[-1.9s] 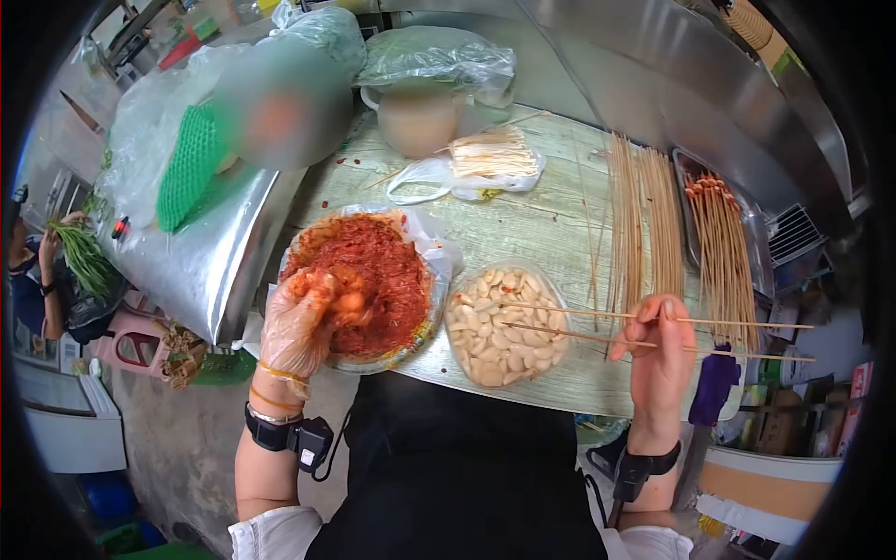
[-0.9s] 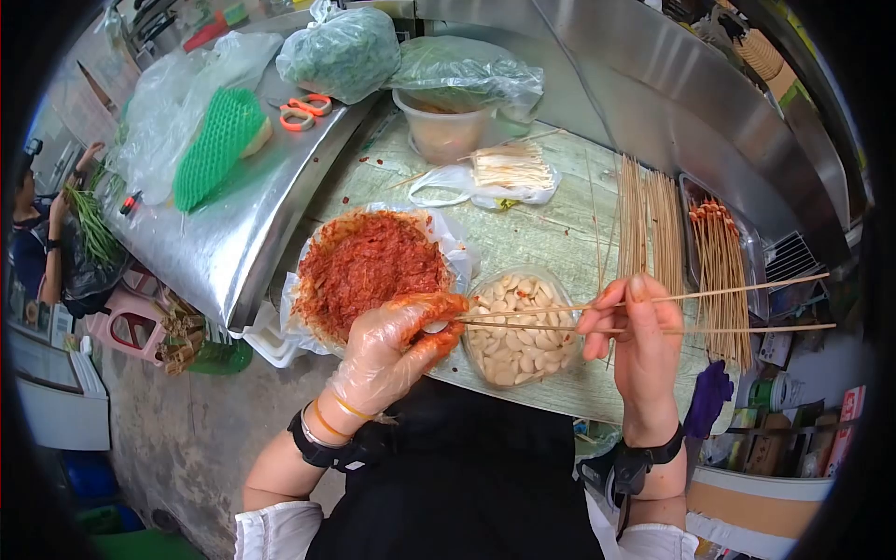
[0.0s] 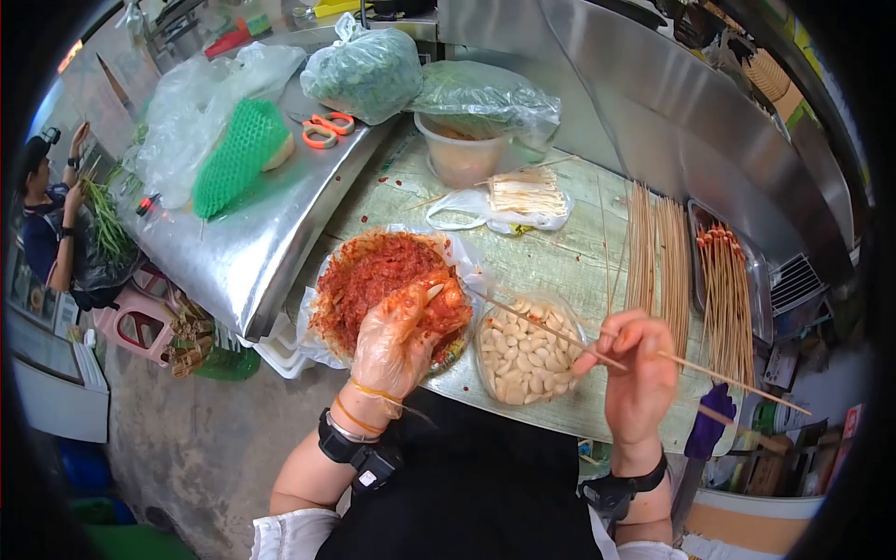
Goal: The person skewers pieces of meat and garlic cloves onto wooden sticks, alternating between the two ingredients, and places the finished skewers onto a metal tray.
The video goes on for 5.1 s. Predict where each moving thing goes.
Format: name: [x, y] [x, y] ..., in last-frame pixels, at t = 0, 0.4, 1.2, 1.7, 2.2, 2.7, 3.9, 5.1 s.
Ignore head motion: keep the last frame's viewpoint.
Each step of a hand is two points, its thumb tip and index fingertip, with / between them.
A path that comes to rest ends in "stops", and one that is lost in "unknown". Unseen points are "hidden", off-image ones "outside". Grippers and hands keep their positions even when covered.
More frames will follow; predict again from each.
pair of wooden skewers: [630, 364] [606, 411] [582, 415] [561, 419] [510, 396] [748, 297] hidden hidden
pair of wooden skewers: hidden hidden hidden hidden hidden hidden [668, 292] [658, 358]
peeled garlic clove: [434, 293] [429, 287] [431, 293] [422, 294] [420, 290] [728, 211] hidden hidden
piece of red marinated meat: [449, 301] [444, 298] [442, 292] [430, 292] [423, 289] [726, 205] hidden hidden
left hand: [414, 294]/[437, 281] [408, 291]/[431, 276] [416, 299]/[431, 279] [410, 302]/[420, 280] [416, 311]/[419, 285] [390, 299]/[379, 262] [391, 302]/[393, 276] [326, 290]/[329, 267]
right hand: [658, 340]/[618, 338] [593, 384]/[563, 376] [540, 380]/[525, 372] [505, 382]/[499, 375] [463, 362]/[459, 348] [756, 304]/[748, 285] [667, 287]/[665, 293] [624, 343]/[622, 335]

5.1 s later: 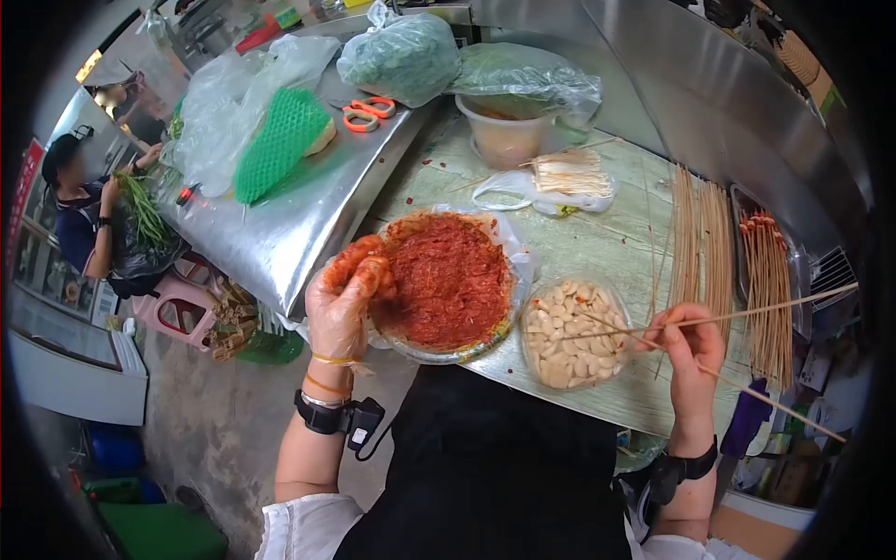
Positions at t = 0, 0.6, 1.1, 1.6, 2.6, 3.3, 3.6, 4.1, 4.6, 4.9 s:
pair of wooden skewers: [703, 343] [683, 356] [680, 359] [675, 357] [705, 364] [703, 343] [698, 330] [685, 342] [659, 358] [668, 364]
piece of red marinated meat: hidden hidden hidden [403, 251] [440, 277] [477, 289] [475, 288] [494, 316] [482, 288] [476, 292]
left hand: [371, 268]/[374, 246] [398, 288]/[393, 282] [387, 264]/[384, 259] [404, 257]/[406, 249] [439, 268]/[452, 274] [474, 292]/[480, 283] [470, 287]/[487, 282] [497, 318]/[509, 306] [479, 287]/[496, 270] [470, 286]/[488, 273]
right hand: [670, 325]/[668, 317] [691, 333]/[665, 340] [702, 338]/[675, 345] [700, 339]/[672, 347] [712, 338]/[689, 344] [632, 299]/[611, 314] [679, 295]/[649, 314] [662, 305]/[629, 328] [670, 330]/[648, 334] [674, 332]/[651, 333]

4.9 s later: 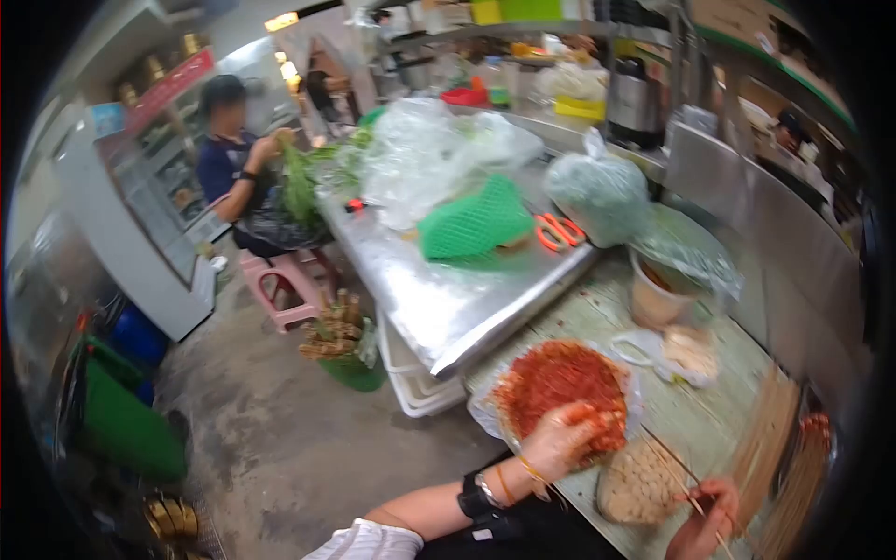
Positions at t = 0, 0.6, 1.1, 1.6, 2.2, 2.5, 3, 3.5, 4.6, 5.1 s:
pair of wooden skewers: [707, 515] [702, 529] [699, 527] [691, 540] [626, 543] [612, 552] [618, 536] [627, 528] [655, 533] [804, 491]
peeled garlic clove: hidden [621, 421] [619, 424] [616, 426] [593, 410] [593, 412] [594, 415] [594, 412] [607, 422] [820, 386]
piece of red marinated meat: [603, 424] [620, 435] [619, 438] [617, 439] [592, 417] [602, 422] [598, 419] [596, 417] [606, 418] [820, 382]
left hand: [604, 419]/[617, 413] [604, 420]/[623, 410] [609, 423]/[623, 412] [605, 428]/[620, 417] [584, 410]/[593, 399] [591, 415]/[601, 405] [590, 412]/[601, 406] [585, 414]/[596, 405] [594, 415]/[590, 386] [576, 401]/[577, 372]
right hand: [721, 493]/[705, 491] [706, 503]/[684, 503] [695, 502]/[676, 501] [677, 501]/[665, 499] [613, 488]/[628, 468] [601, 477]/[627, 442] [618, 499]/[620, 482] [617, 486]/[628, 462] [652, 506]/[661, 482] [809, 482]/[811, 464]

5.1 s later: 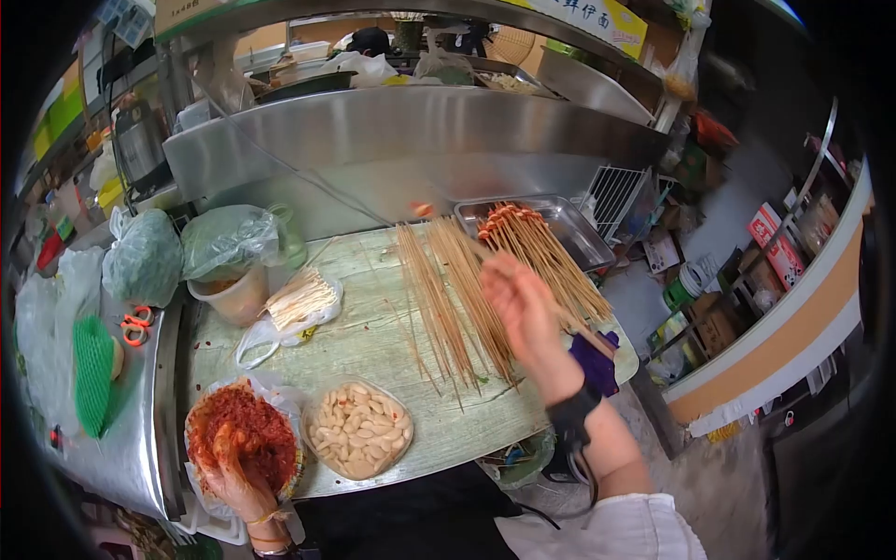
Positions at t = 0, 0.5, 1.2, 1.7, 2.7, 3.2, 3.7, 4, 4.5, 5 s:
pair of wooden skewers: hidden hidden [453, 311] [461, 341] [439, 399] [439, 404] [445, 398] [446, 398] [467, 382] [475, 377]
piece of red marinated meat: hidden hidden hidden hidden hidden hidden [191, 434] [207, 440] [218, 438] [246, 438]
left hand: [222, 448]/[206, 427] [228, 442]/[214, 425] [230, 443]/[219, 426] [174, 458]/[166, 441] [212, 445]/[208, 442] [210, 447]/[210, 442] [192, 430]/[206, 430] [207, 437]/[216, 432] [222, 437]/[216, 417] [245, 435]/[249, 428]
right hand: [513, 272]/[498, 259] [495, 255]/[485, 260] [453, 303]/[456, 309] [451, 320]/[442, 323] [434, 375]/[419, 397] [439, 376]/[422, 400] [445, 372]/[427, 394] [438, 376]/[421, 397] [444, 363]/[424, 379] [424, 372]/[412, 386]

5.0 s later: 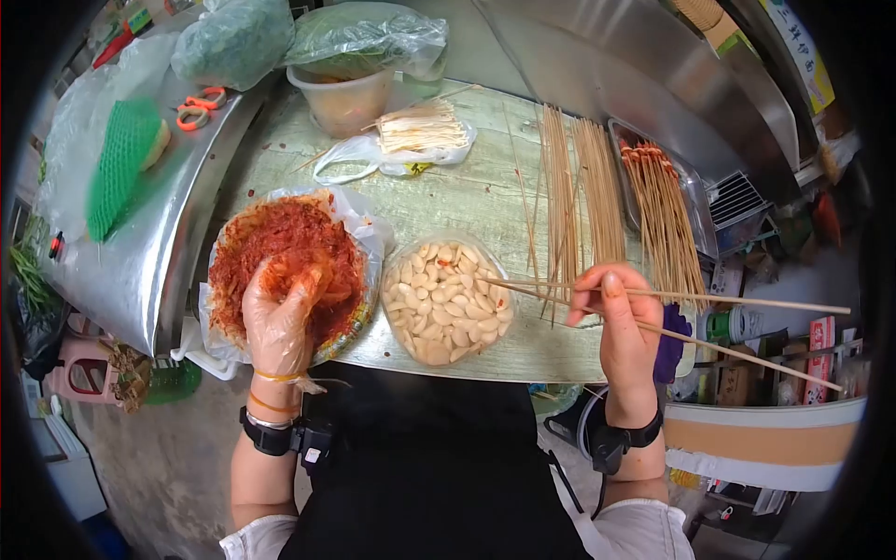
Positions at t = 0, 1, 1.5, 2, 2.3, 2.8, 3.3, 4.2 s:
pair of wooden skewers: [665, 312] [681, 330] [632, 330] [563, 398] [544, 394] [557, 385] [517, 410] [478, 434]
peeled garlic clove: hidden hidden hidden [370, 280] [370, 276] [359, 273] [358, 271] [346, 271]
piece of red marinated meat: [307, 273] [321, 280] [320, 280] [372, 307] [369, 303] [366, 299] [365, 291] [352, 287]
left hand: [307, 269]/[315, 260] [319, 277]/[332, 270] [318, 276]/[334, 268] [333, 284]/[371, 265] [340, 290]/[362, 267] [331, 294]/[352, 265] [332, 289]/[355, 264] [318, 280]/[344, 258]
right hand: [610, 277]/[579, 286] [611, 284]/[582, 298] [593, 294]/[558, 298] [495, 360]/[483, 350] [487, 376]/[475, 363] [526, 351]/[500, 347] [461, 392]/[459, 370] [412, 400]/[411, 381]

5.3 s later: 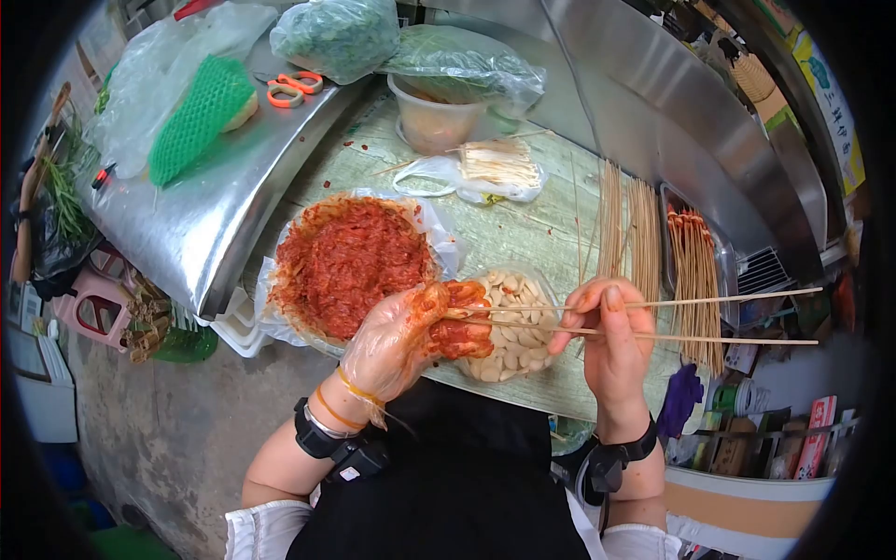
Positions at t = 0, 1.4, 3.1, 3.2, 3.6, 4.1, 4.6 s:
pair of wooden skewers: [641, 321] [633, 363] [547, 403] [562, 358] [727, 303] [723, 302] hidden
peeled garlic clove: hidden [424, 279] hidden [396, 263] [711, 194] hidden hidden
piece of red marinated meat: [455, 314] [442, 292] [422, 274] [391, 260] [710, 189] hidden hidden
left hand: [429, 293]/[471, 293] [398, 272]/[432, 259] [414, 278]/[424, 253] [403, 275]/[397, 240] [356, 267]/[351, 233] [372, 268]/[375, 241] [381, 277]/[396, 259]
right hand: [616, 291]/[584, 307] [596, 323]/[567, 332] [466, 336]/[469, 321] [521, 343]/[517, 332] [733, 306]/[728, 290] [718, 286]/[710, 276] [595, 371]/[587, 372]

